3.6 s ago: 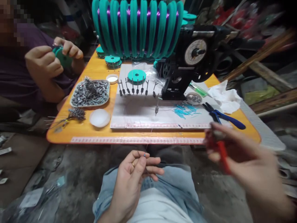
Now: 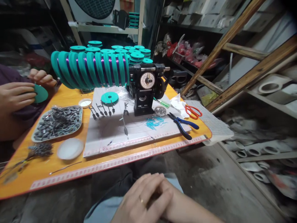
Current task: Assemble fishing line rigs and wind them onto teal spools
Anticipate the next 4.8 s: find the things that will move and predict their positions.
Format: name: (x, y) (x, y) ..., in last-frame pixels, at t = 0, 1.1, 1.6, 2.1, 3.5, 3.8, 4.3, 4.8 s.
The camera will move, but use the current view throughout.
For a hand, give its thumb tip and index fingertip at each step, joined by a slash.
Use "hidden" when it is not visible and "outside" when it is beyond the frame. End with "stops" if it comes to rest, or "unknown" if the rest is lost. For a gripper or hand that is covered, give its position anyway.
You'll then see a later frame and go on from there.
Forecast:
thin purple fishing line: hidden (139, 163) (141, 157) (139, 159) (140, 168) (138, 169) (137, 170) (136, 172)
left hand: (152, 201)/(167, 193) (137, 164)/(139, 165) (139, 158)/(139, 160) (135, 160)/(138, 162) (139, 170)/(140, 170) (136, 171)/(137, 172) (134, 172)/(136, 172) (134, 173)/(136, 175)
right hand: (148, 209)/(149, 210) (161, 124)/(157, 124) (150, 153)/(144, 152) (152, 142)/(146, 141) (143, 161)/(140, 167) (139, 161)/(136, 166) (138, 164)/(136, 168) (138, 166)/(136, 169)

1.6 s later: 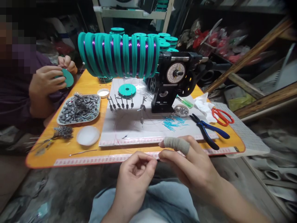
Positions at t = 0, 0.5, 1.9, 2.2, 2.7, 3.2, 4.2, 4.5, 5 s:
thin purple fishing line: (157, 159) (156, 160) (157, 171) (154, 171) (153, 172) (152, 174) (152, 175) (152, 175) (154, 170)
left hand: (156, 159)/(155, 161) (152, 161)/(153, 163) (154, 172)/(157, 173) (151, 172)/(153, 174) (148, 172)/(151, 174) (148, 173)/(151, 177) (148, 175)/(150, 179) (147, 174)/(150, 177) (151, 172)/(154, 171)
right hand: (168, 157)/(163, 154) (172, 145)/(165, 143) (162, 165)/(157, 169) (156, 163)/(152, 168) (155, 167)/(152, 170) (155, 169)/(152, 171) (153, 169)/(152, 172) (154, 171)/(153, 172) (153, 165)/(148, 176)

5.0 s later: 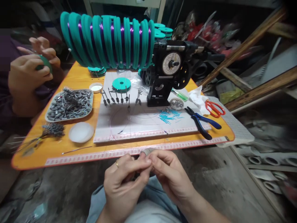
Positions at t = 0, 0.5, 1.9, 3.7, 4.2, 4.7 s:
thin purple fishing line: (151, 162) (149, 153) (151, 153) (142, 154) (138, 155) (146, 156)
small blue tube sleeve: hidden hidden (153, 152) (145, 156) (142, 157) (150, 155)
left hand: (148, 165)/(151, 163) (145, 157)/(147, 157) (148, 157)/(150, 158) (138, 151)/(143, 151) (127, 150)/(132, 153) (144, 155)/(142, 155)
right hand: (150, 157)/(145, 168) (172, 109)/(169, 109) (162, 160)/(165, 152) unknown

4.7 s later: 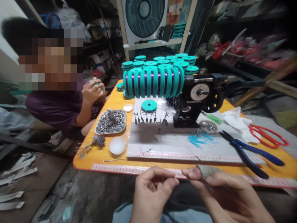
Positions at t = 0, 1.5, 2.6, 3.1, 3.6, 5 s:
thin purple fishing line: (179, 180) (179, 180) (172, 186) (180, 184) (183, 186) (181, 187)
small blue tube sleeve: (183, 180) (181, 183) hidden (189, 181) (186, 185) (183, 186)
left hand: (178, 178)/(173, 178) (178, 185)/(178, 183) (185, 190)/(178, 184) (180, 184)/(174, 187) (182, 187)/(183, 188) (178, 187)/(179, 188)
right hand: (193, 182)/(204, 181) (196, 191)/(196, 196) (176, 186)/(173, 184) (189, 181)/(191, 177) (191, 182)/(184, 182) (187, 177)/(180, 183)

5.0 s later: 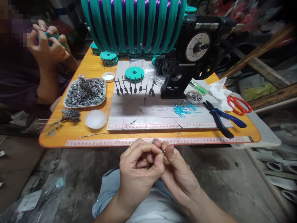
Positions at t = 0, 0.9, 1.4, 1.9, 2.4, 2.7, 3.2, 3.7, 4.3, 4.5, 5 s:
thin purple fishing line: (162, 153) (162, 153) (162, 153) (162, 154) (161, 154) (162, 152) (161, 154) (162, 155) (161, 150) (159, 150) (159, 147)
right hand: (170, 143)/(163, 149) (167, 145)/(159, 150) (167, 147)/(162, 153) (164, 146)/(163, 152) (164, 148)/(163, 153) (167, 147)/(162, 152) (167, 147)/(165, 150) (164, 153)/(167, 152) (201, 97)/(197, 94) (194, 95)/(189, 95) (205, 91)/(198, 91)

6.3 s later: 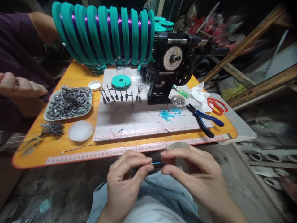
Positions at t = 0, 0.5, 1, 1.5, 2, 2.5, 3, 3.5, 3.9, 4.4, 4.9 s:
thin purple fishing line: (152, 163) (148, 147) (130, 136) (131, 134) (141, 131) (142, 131) (141, 131) stops
gray sinker on a stem: (133, 106) (133, 106) (126, 96) stops
left hand: (151, 162)/(152, 163) (134, 150)/(138, 149) (119, 134)/(124, 133) (121, 137)/(125, 135) (123, 136)/(128, 134) (122, 137)/(128, 134) (123, 139)/(126, 135) (120, 138)/(125, 136) stops
right hand: (162, 168)/(162, 159) (161, 142)/(159, 142) (144, 143)/(140, 137) (142, 151)/(139, 135) (160, 144)/(157, 129) (161, 145)/(157, 131) (163, 144)/(156, 131) (163, 145)/(157, 131) (162, 145)/(157, 131) (163, 144)/(157, 130) (163, 147)/(157, 131)

